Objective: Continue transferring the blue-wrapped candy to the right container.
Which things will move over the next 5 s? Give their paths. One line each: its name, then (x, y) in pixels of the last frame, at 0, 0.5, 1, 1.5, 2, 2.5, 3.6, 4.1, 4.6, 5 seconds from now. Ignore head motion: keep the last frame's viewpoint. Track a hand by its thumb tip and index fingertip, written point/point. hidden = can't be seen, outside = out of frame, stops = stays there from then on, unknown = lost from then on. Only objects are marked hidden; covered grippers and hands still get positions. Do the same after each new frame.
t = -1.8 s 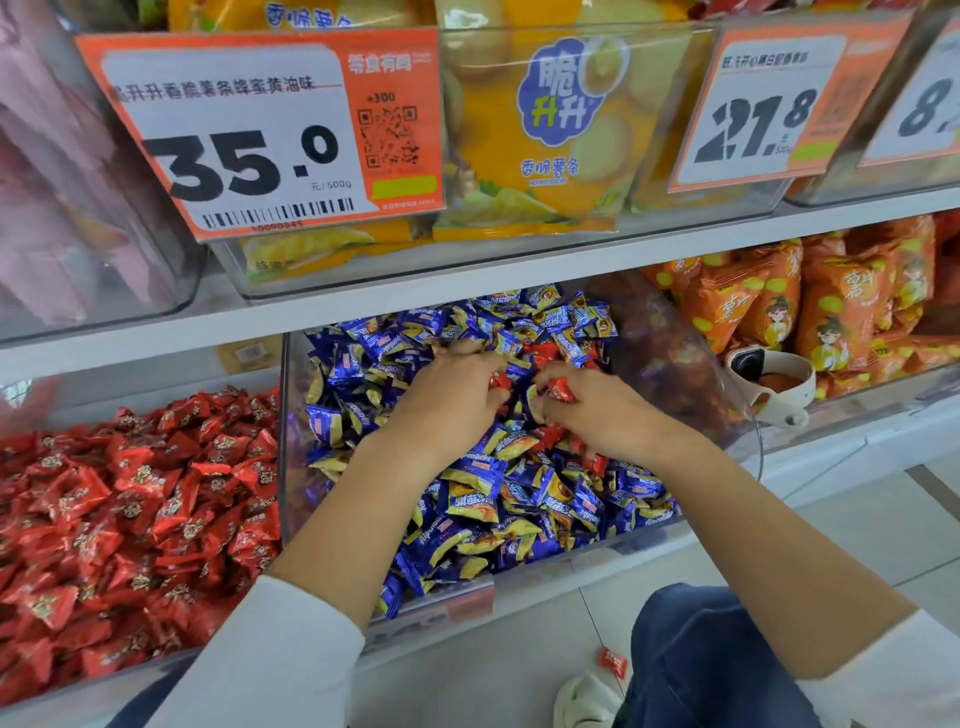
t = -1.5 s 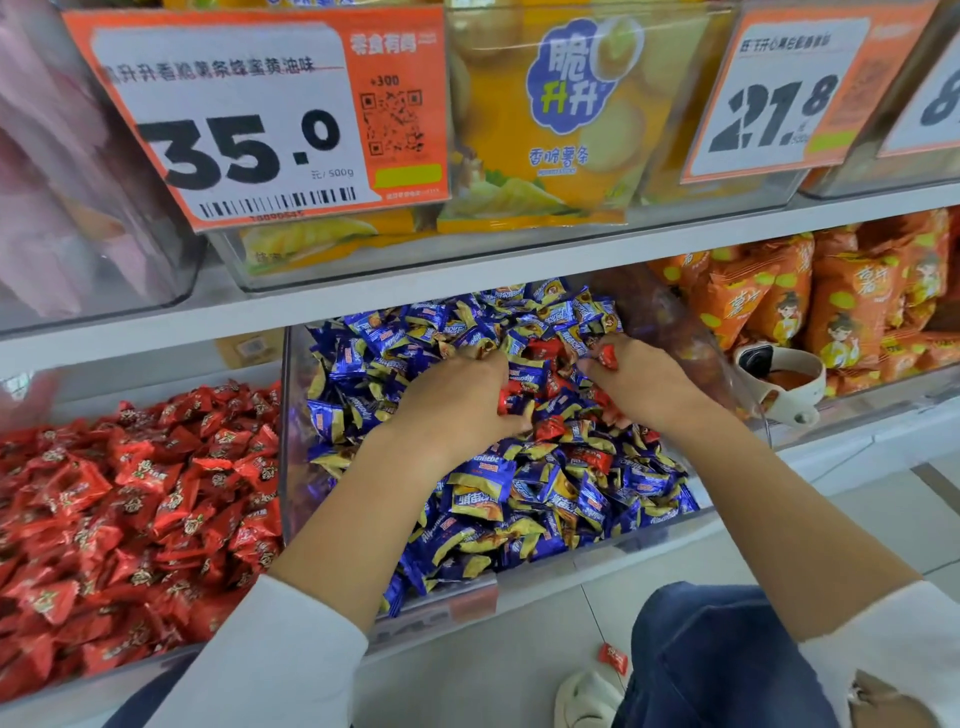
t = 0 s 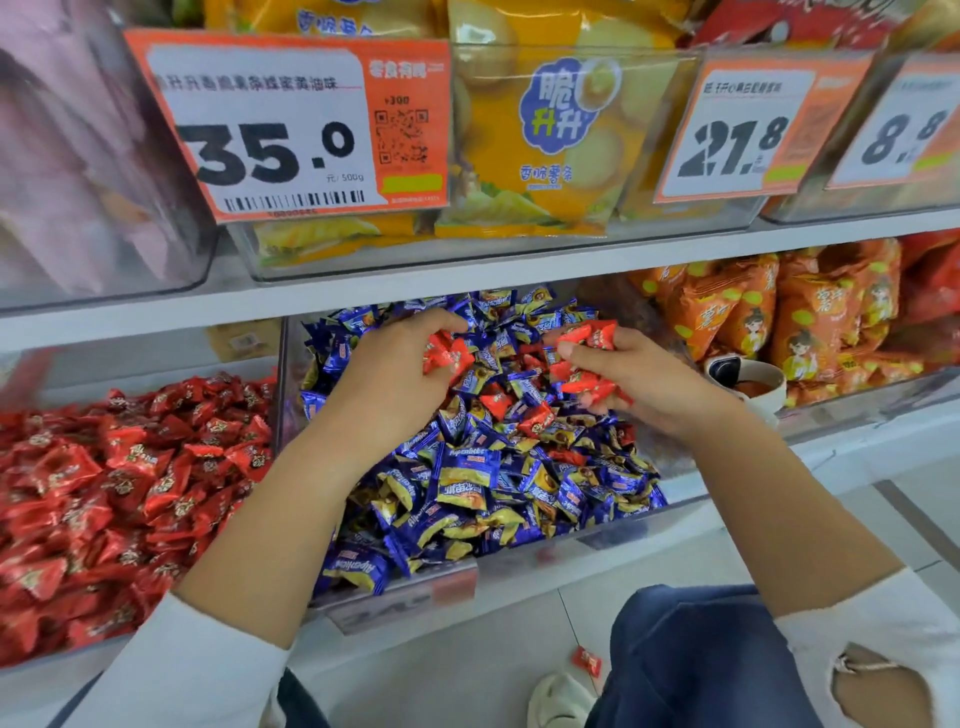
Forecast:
handful of red-wrapped candies: (446, 354) (149, 433) hidden hidden hidden hidden hidden hidden hidden hidden
handful of red-wrapped candies: (588, 365) (308, 418) hidden hidden hidden hidden hidden hidden hidden hidden
pile of blue-wrapped candies: (480, 443) (480, 443) (480, 443) (477, 434) (467, 429) (448, 445) stops
left hand: (451, 355)/(473, 319) (192, 430)/(177, 406) (92, 404)/(95, 378) (464, 410)/(440, 356) (469, 424)/(448, 369) (412, 386)/(382, 304) (431, 374)/(387, 295) (357, 370)/(397, 341) (410, 408)/(404, 365) (302, 364)/(340, 343)
right hand: (556, 347)/(541, 343) (266, 419)/(243, 409) (259, 411)/(237, 401) (567, 356)/(576, 342) (522, 303)/(551, 321) (466, 310)/(444, 314) (454, 358)/(441, 378) (503, 389)/(484, 380) (502, 442)/(484, 392) (547, 359)/(515, 368)

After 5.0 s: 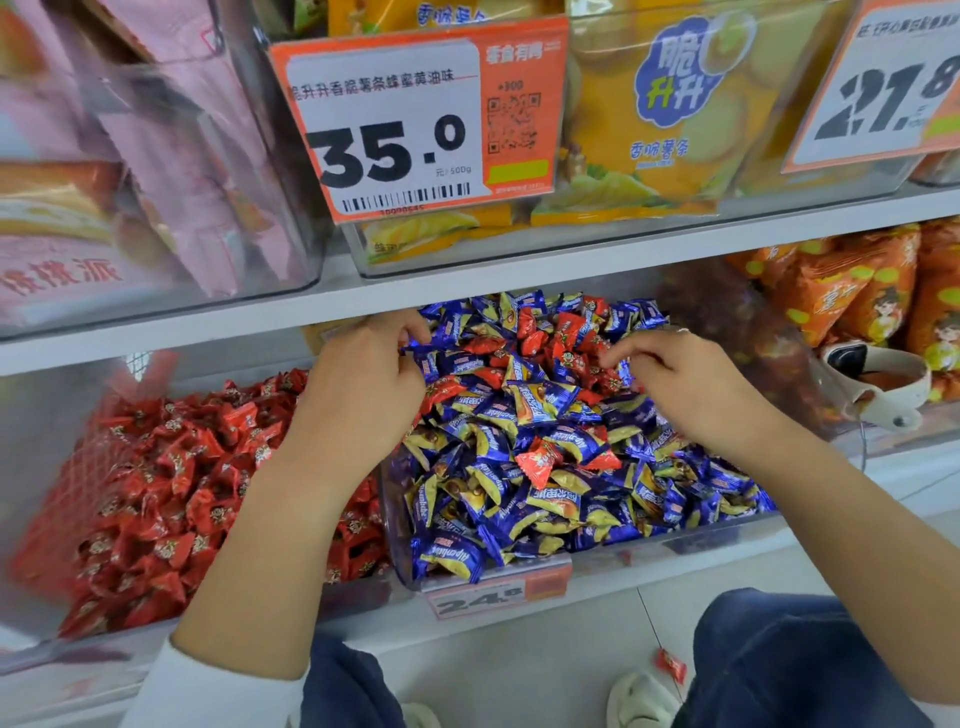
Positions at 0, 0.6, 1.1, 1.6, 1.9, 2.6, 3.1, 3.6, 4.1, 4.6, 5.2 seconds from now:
handful of red-wrapped candies: (453, 401) (429, 414) (408, 425) hidden hidden hidden (494, 401) (517, 367) (513, 371) (465, 345) (525, 387)
handful of red-wrapped candies: hidden hidden (627, 377) (633, 380) (636, 383) (645, 388) (577, 403) (643, 337) (570, 347) (557, 354) (556, 348)
left hand: (396, 357)/(430, 337) (458, 411)/(447, 355) (443, 452)/(428, 396) (441, 365)/(437, 367) (469, 352)/(470, 343) (574, 449)/(611, 434) (511, 400)/(515, 398) (500, 352)/(519, 297) (522, 375)/(516, 336) (487, 353)/(478, 333) (536, 389)/(525, 350)
right hand: (638, 349)/(603, 359) (584, 401)/(579, 393) (628, 358)/(604, 352) (622, 398)/(581, 388) (574, 462)/(573, 416) (615, 400)/(622, 402) (554, 407)/(540, 378) (609, 352)/(605, 335) (557, 369)/(528, 313) (567, 362)/(523, 338) (549, 363)/(531, 339)

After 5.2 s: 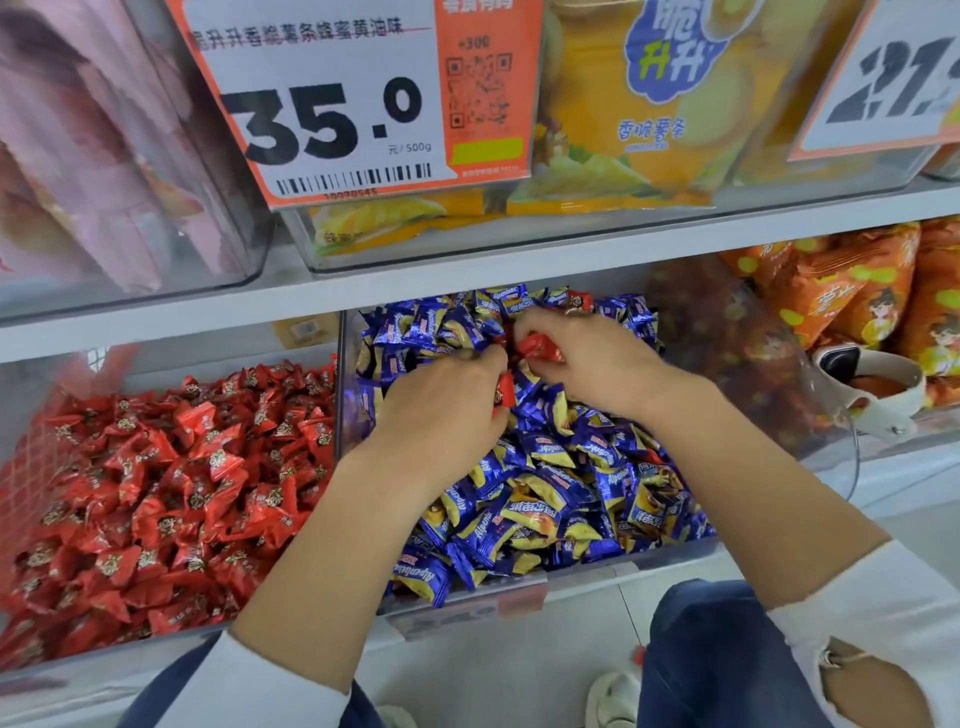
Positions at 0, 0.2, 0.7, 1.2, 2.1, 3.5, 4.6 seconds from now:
handful of red-wrapped candies: (504, 389) (504, 380) (501, 375) (500, 368) (85, 443) hidden hidden
handful of red-wrapped candies: (538, 347) (620, 313) (592, 357) (592, 354) (174, 446) hidden hidden
left hand: (516, 392)/(505, 349) (507, 378)/(494, 335) (502, 372)/(491, 336) (500, 369)/(491, 343) (136, 438)/(137, 423) (358, 377)/(349, 300) (417, 400)/(462, 361)
right hand: (531, 362)/(512, 336) (595, 318)/(590, 308) (568, 385)/(566, 336) (582, 371)/(570, 344) (139, 454)/(118, 419) (534, 288)/(549, 303) (528, 416)/(511, 366)

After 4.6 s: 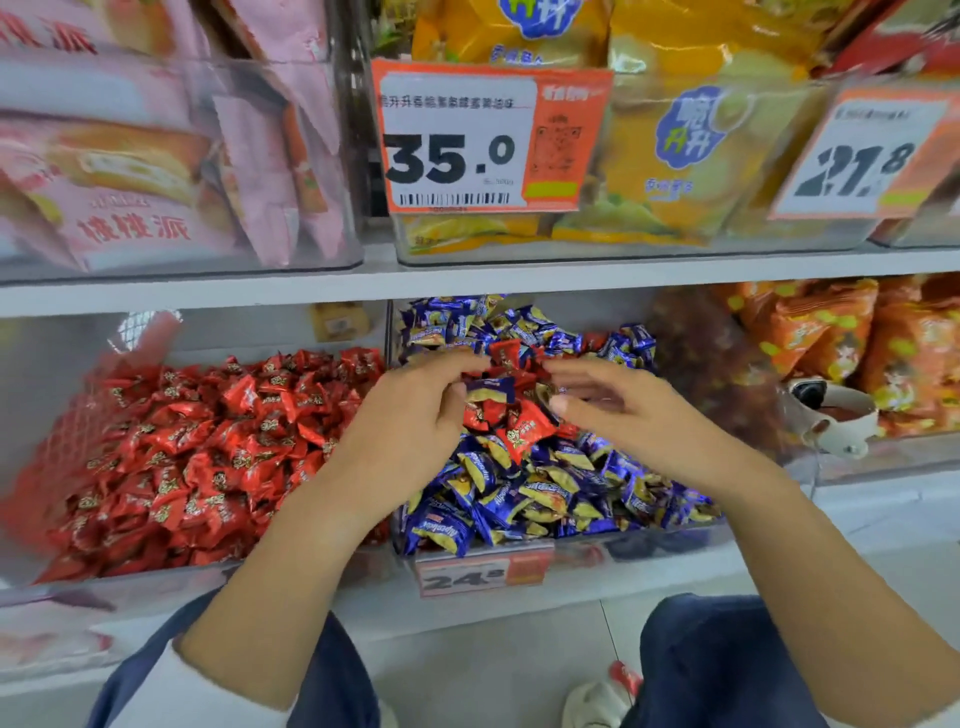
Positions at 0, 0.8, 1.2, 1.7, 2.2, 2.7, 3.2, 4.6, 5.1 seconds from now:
handful of red-wrapped candies: hidden (470, 371) (498, 404) (466, 361) (491, 382) (506, 361) (508, 378) (483, 354) (506, 357)
handful of red-wrapped candies: hidden (556, 431) (574, 398) (562, 375) (557, 382) (552, 388) (564, 356) (570, 403) (552, 376)
left hand: (456, 383)/(495, 355) (487, 384)/(495, 366) (527, 400)/(508, 371) (475, 367)/(474, 354) (489, 381)/(514, 359) (510, 349)/(510, 323) (513, 366)/(509, 361) (493, 350)/(496, 341) (504, 363)/(531, 339)
right hand: (548, 404)/(534, 364) (551, 433)/(545, 416) (564, 411)/(552, 387) (554, 367)/(551, 389) (570, 371)/(557, 370) (537, 400)/(504, 344) (542, 353)/(545, 349) (556, 408)/(565, 394) (537, 370)/(532, 347)

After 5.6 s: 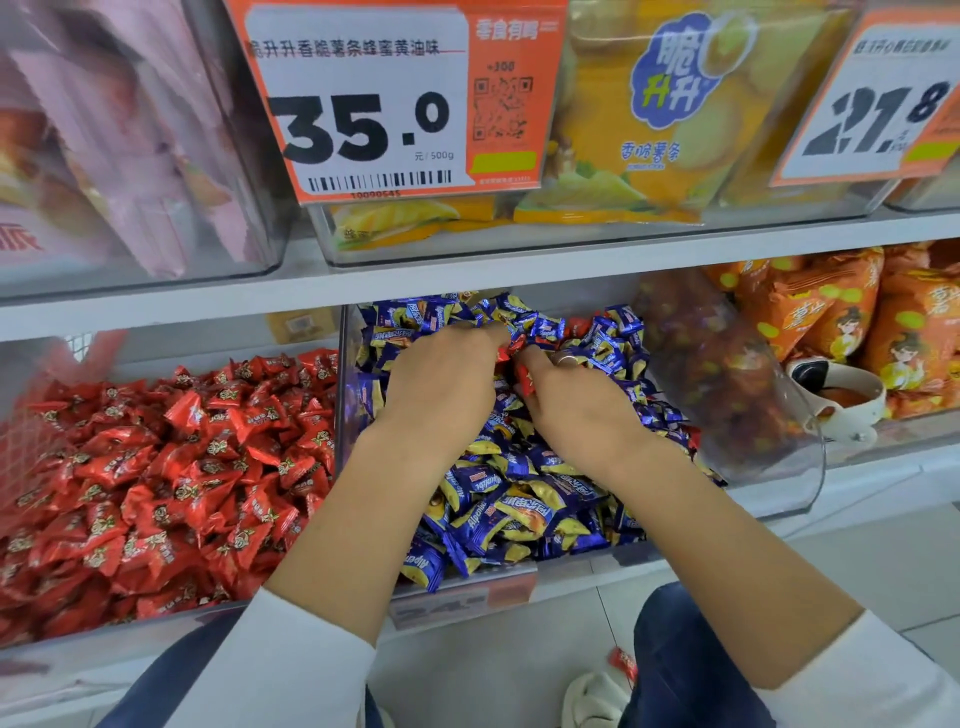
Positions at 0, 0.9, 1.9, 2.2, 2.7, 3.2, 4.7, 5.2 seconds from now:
handful of red-wrapped candies: (502, 357) (83, 420) hidden hidden hidden hidden hidden hidden
handful of red-wrapped candies: (523, 377) (202, 415) hidden hidden hidden hidden hidden hidden
pile of blue-wrapped candies: (510, 447) (510, 447) (518, 435) (511, 443) (501, 442) (520, 436) (533, 429) (509, 431)
left hand: (469, 356)/(506, 322) (152, 425)/(103, 351) (359, 383)/(339, 298) (358, 384)/(340, 305) (358, 389)/(333, 297) (360, 388)/(333, 293) (373, 348)/(342, 299) (362, 387)/(337, 296)
right hand: (528, 380)/(521, 352) (140, 435)/(153, 377) (563, 308)/(566, 312) (517, 295)/(539, 310) (474, 294)/(476, 293) (627, 308)/(614, 329) (405, 450)/(420, 342) (470, 415)/(492, 324)

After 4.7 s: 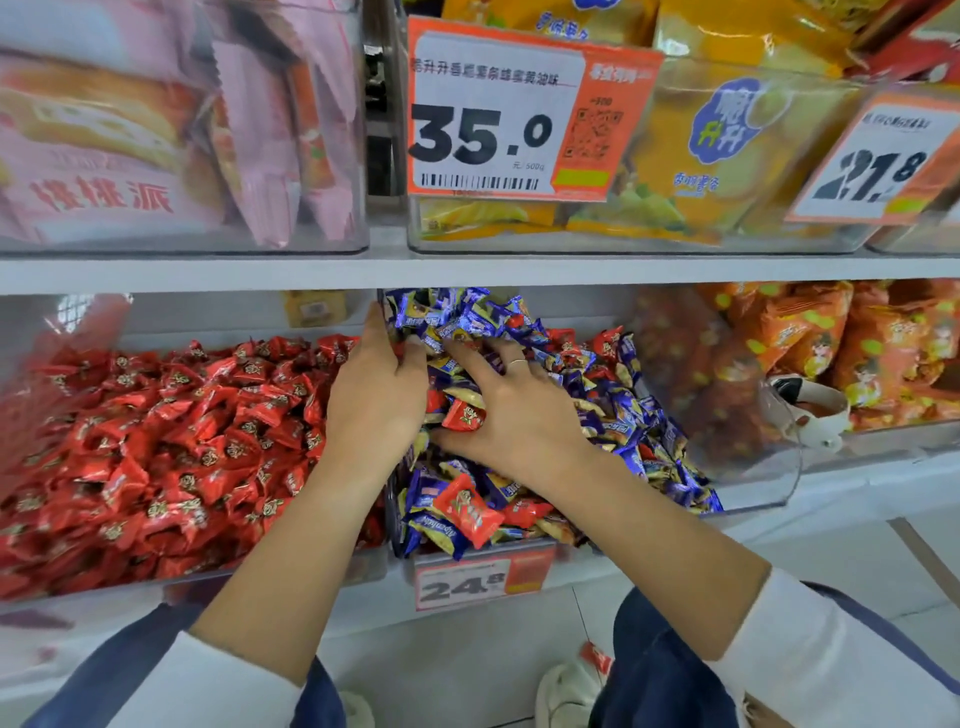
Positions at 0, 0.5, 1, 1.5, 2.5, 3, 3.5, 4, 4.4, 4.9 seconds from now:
handful of red-wrapped candies: hidden hidden hidden hidden hidden hidden hidden (527, 345) (498, 318) (486, 361)
handful of red-wrapped candies: hidden hidden hidden hidden (548, 399) (556, 390) (563, 382) (552, 371) (627, 385) (557, 383)
pile of blue-wrapped candies: (547, 420) (523, 423) (531, 416) (533, 418) (531, 432) stops
left hand: (409, 334)/(379, 286) (397, 369)/(378, 283) (396, 385)/(380, 287) (386, 377)/(387, 290) (473, 352)/(489, 322) (487, 340)/(499, 330) (549, 357)/(557, 308) (531, 349)/(539, 342) (513, 318)/(523, 296) (515, 384)/(502, 348)
right hand: (430, 432)/(448, 333) (495, 403)/(512, 322) (514, 489)/(485, 386) (608, 342)/(617, 320) (524, 409)/(515, 388) (592, 357)/(586, 338) (553, 409)/(547, 357) (541, 388)/(543, 371) (616, 346)/(590, 346) (537, 390)/(552, 363)

